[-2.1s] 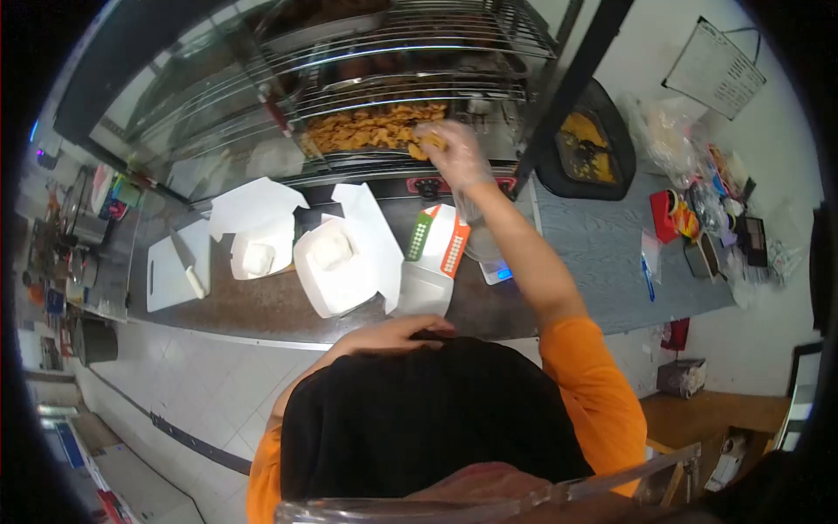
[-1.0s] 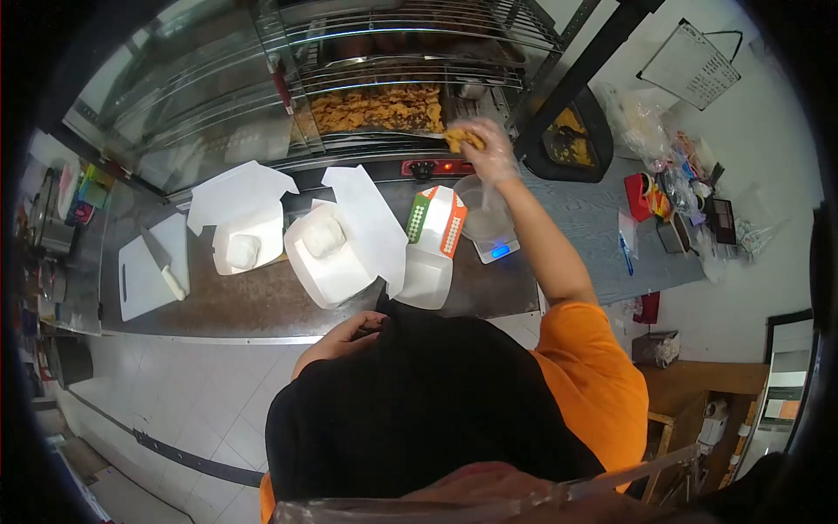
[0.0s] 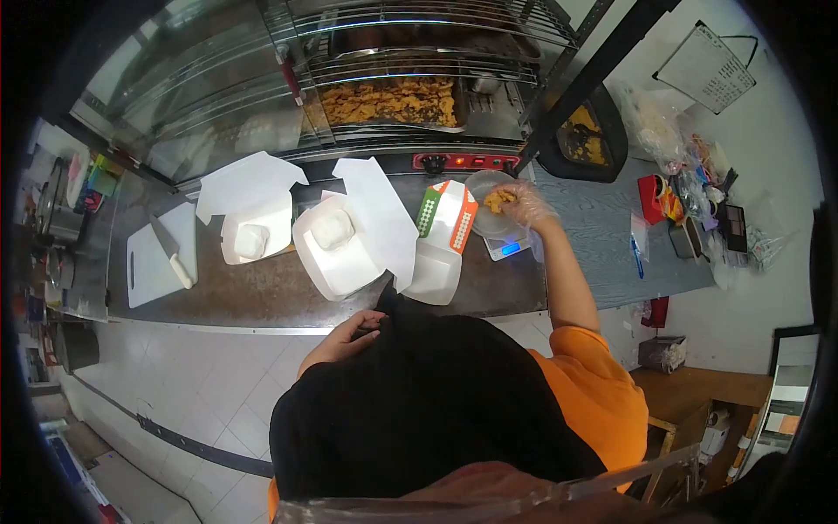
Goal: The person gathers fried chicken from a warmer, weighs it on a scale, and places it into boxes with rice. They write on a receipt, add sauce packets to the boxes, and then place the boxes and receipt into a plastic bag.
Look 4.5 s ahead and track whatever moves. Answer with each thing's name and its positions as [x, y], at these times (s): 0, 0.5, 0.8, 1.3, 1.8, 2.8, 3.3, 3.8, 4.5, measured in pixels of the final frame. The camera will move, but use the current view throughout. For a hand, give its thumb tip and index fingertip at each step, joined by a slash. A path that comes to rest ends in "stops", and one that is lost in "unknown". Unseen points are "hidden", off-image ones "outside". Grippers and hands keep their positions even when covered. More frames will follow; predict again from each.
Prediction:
clear plastic bowl: [494, 203] [494, 203] [494, 203] [494, 203] [494, 203] [522, 232] [473, 251] [503, 214] [503, 214]
small green and orange carton: [440, 244] [440, 244] [440, 244] [440, 244] [440, 244] [442, 237] [447, 236] [469, 252] [604, 237]
portion of fried chicken pieces: [498, 200] [499, 202] [491, 214] [491, 214] [491, 214] [522, 230] [449, 261] [461, 275] hidden
left hand: [377, 338]/[386, 320] [376, 339]/[383, 322] [377, 339]/[386, 322] [374, 340]/[382, 326] [375, 331]/[381, 316] [420, 291]/[413, 283] [434, 289]/[425, 272] [432, 306]/[435, 281] [335, 262]/[325, 256]
right hand: [505, 209]/[496, 193] [508, 212]/[499, 191] [480, 151]/[481, 129] [407, 107]/[413, 93] [497, 157]/[493, 142] [543, 256]/[550, 247] [485, 288]/[499, 257] [489, 278]/[494, 272] [572, 207]/[587, 199]

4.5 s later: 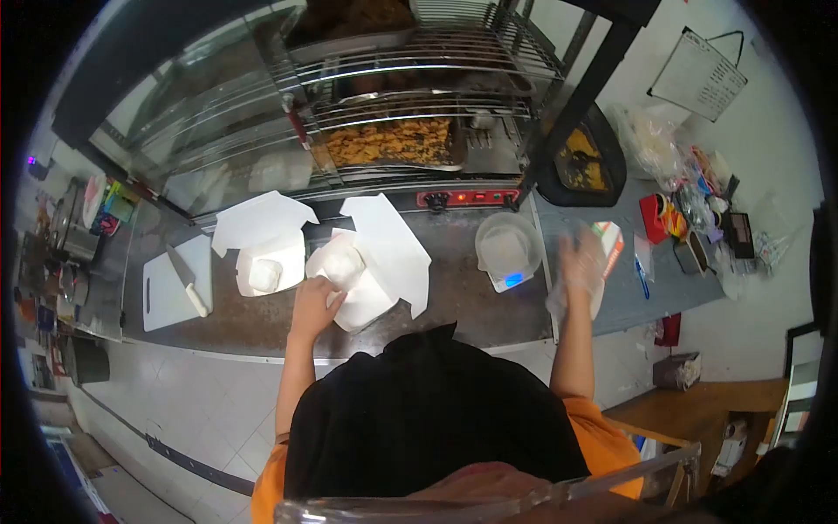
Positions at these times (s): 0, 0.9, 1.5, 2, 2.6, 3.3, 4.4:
clear plastic bowl: [507, 244] [507, 244] [507, 244] [507, 244] [507, 244] [507, 244] [450, 257]
portion of fried chicken pieces: hidden [420, 135] [503, 256] [503, 254] [503, 252] [503, 252] [448, 262]
left hand: [344, 296]/[335, 291] [391, 334]/[375, 319] [375, 325]/[363, 305] [364, 320]/[353, 303] [364, 317]/[355, 303] [362, 304]/[356, 291] [390, 327]/[385, 309]
right hand: [569, 236]/[584, 227] [416, 154]/[408, 138] [504, 239]/[501, 221] [387, 158]/[393, 139] [487, 188]/[489, 175] [541, 249]/[542, 236] [480, 273]/[492, 253]

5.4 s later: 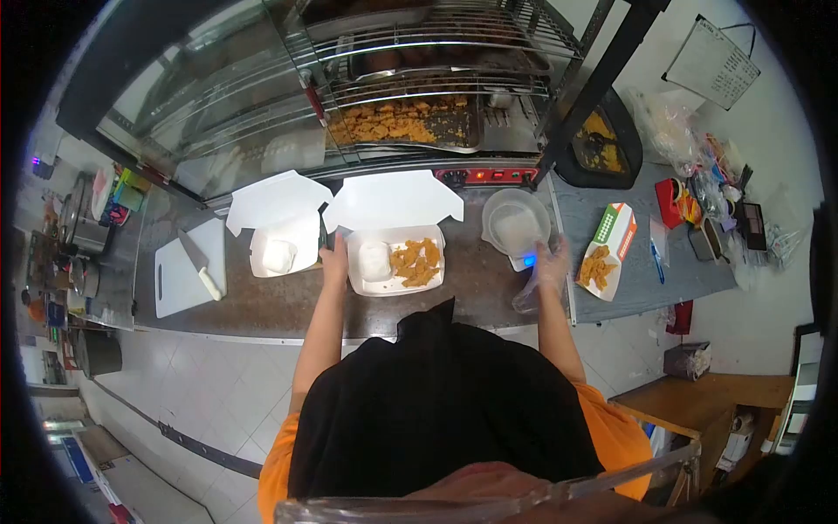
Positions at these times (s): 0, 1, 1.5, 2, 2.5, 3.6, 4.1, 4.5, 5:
white takeaway box with rice: [281, 233] [281, 233] [281, 233] [281, 233] [281, 233] [281, 233] [286, 241] [309, 254] [311, 253]
portion of fried chicken pieces: hidden [351, 134] [385, 130] [517, 209] hidden [512, 224] stops
left hand: [336, 234]/[334, 243] [354, 245]/[354, 252] [350, 261]/[349, 266] [343, 283]/[337, 278] [343, 280]/[336, 274] [337, 267]/[332, 260] [333, 289]/[321, 274] [363, 304]/[356, 289] [300, 289]/[286, 275]
right hand: [542, 244]/[554, 238] [341, 136]/[353, 117] [394, 131]/[382, 117] [506, 210]/[508, 195] [425, 129]/[429, 110] [535, 204]/[536, 203] [569, 220]/[573, 208] [532, 188]/[538, 174] [525, 228]/[551, 214]

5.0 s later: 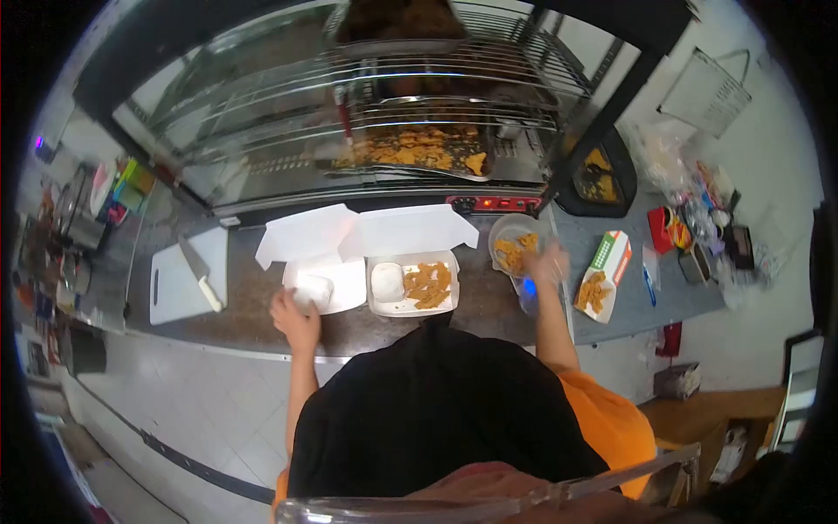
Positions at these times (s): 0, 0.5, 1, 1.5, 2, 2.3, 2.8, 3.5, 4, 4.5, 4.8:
clear plastic bowl: [519, 244] [445, 252] [312, 278] [529, 236] [526, 250] stops
white takeaway box with rice: [321, 270] [322, 281] [319, 291] [315, 289] stops
portion of fried chicken pieces: [516, 250] [452, 248] [319, 302] [334, 295] stops
sliding glass warmer door: [262, 118] [262, 118] [262, 118] [262, 118] [259, 115] [294, 107] [408, 103] [468, 104] [458, 104] stops
left hand: [311, 305]/[297, 290] [298, 330]/[294, 325] [303, 338]/[295, 329] [300, 309]/[277, 298] [361, 141]/[343, 121] [396, 136]/[389, 119] [506, 141]/[509, 122] [582, 180]/[571, 133] [402, 246]/[364, 229] [201, 228]/[192, 232] [222, 222]/[202, 217]
right hand: [531, 254]/[554, 241] [484, 261]/[487, 238] [330, 300]/[313, 269] [539, 259]/[542, 255] [544, 293]/[562, 285] [564, 305]/[577, 297] [579, 295]/[591, 285] [583, 272]/[595, 257] [399, 277]/[405, 241] outside [623, 9]/[657, 13]

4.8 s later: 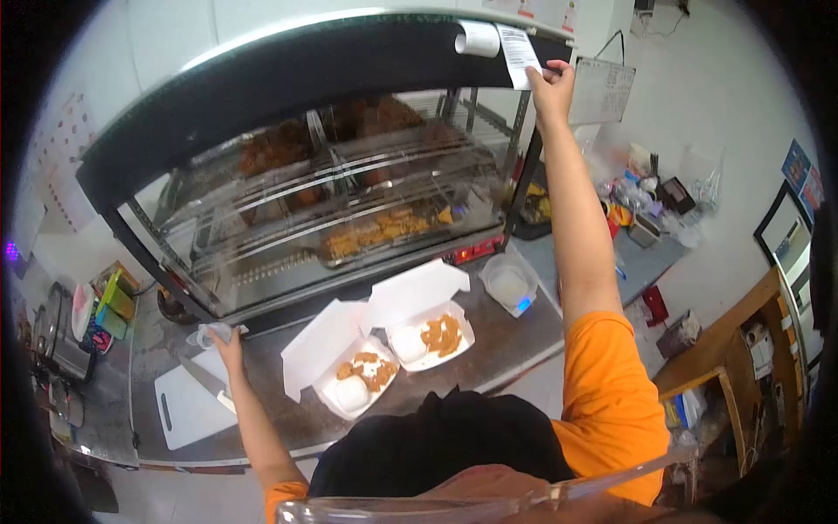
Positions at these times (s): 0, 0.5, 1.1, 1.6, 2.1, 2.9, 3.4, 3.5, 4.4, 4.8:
small green and orange carton: [574, 273] [574, 273] [575, 272] [586, 278] [607, 260] [628, 241] [629, 233] stops
white takeaway box with rice: [424, 325] [424, 325] [423, 323] [414, 314] [578, 259] [593, 238] stops
white takeaway box with rice: [348, 367] [348, 367] [354, 362] [348, 357] [536, 275] [560, 241] stops
portion of fried chicken pieces: [572, 290] [572, 290] [571, 291] [584, 298] [608, 278] [631, 256] stops
portion of fried chicken pieces: [441, 335] [441, 335] [443, 334] [434, 322] [590, 276] [599, 246] stops
portion of fried chicken pieces: [368, 371] [368, 371] [381, 367] hidden hidden [565, 242] [569, 249] stops
paper receipt: [520, 56] [477, 316] [603, 294] [613, 300] [640, 277] [656, 244] [653, 211] stops
left hand: [235, 328]/[210, 327] [260, 353]/[246, 343] [383, 348]/[368, 357] [400, 343]/[392, 348] [584, 272]/[578, 277] [590, 240]/[585, 242] [538, 308]/[527, 308] [537, 307]/[522, 308] [531, 309]/[516, 312] [642, 227]/[629, 212]
right hand: [527, 70]/[548, 62] [473, 324]/[475, 313] [589, 294]/[603, 291] [614, 297]/[612, 299] [634, 275]/[632, 275] [653, 246]/[651, 244] [658, 220]/[651, 201] [662, 219]/[653, 199] [666, 219]/[659, 197] [665, 222]/[657, 203]

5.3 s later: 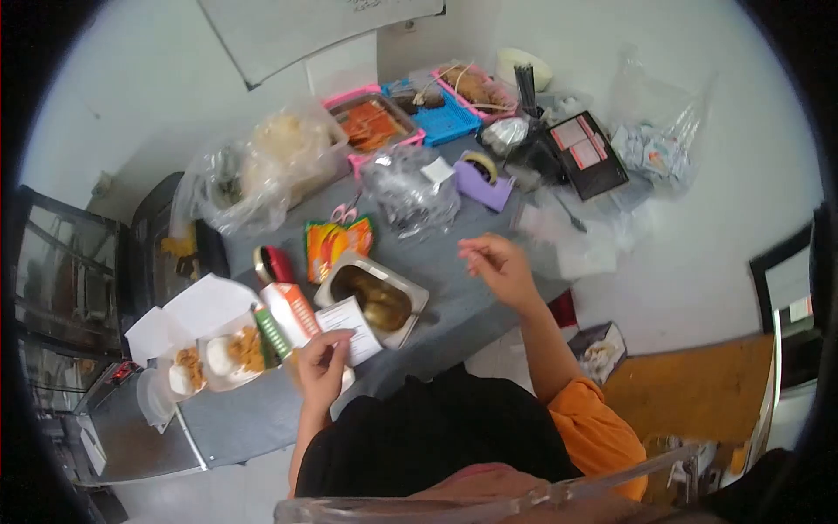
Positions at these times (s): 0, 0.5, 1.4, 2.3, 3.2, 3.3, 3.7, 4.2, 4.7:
paper receipt: [348, 330] [361, 255] [277, 294] [290, 269] [286, 274] [296, 256] [343, 160] [212, 357] [168, 423]
clear packet of brown sauce: hidden hidden hidden hidden [479, 51] [475, 44] [399, 127] [224, 364] [175, 427]
clear packet of brown sauce: hidden hidden hidden hidden [482, 54] [479, 47] [441, 98] [246, 282] [223, 362]
left hand: [344, 342]/[349, 335] [361, 270]/[362, 263] [312, 311]/[274, 299] [316, 291]/[285, 269] [296, 291]/[294, 274] [308, 280]/[307, 263] [379, 185]/[348, 161] [210, 371]/[220, 359] [164, 423]/[170, 420]
right hand: [472, 260]/[462, 243] [491, 97]/[489, 93] [477, 72]/[477, 71] [477, 72]/[477, 70] [487, 37]/[486, 36] [478, 29]/[477, 27] [397, 86]/[393, 85] [226, 273]/[211, 260] [216, 360]/[208, 354]

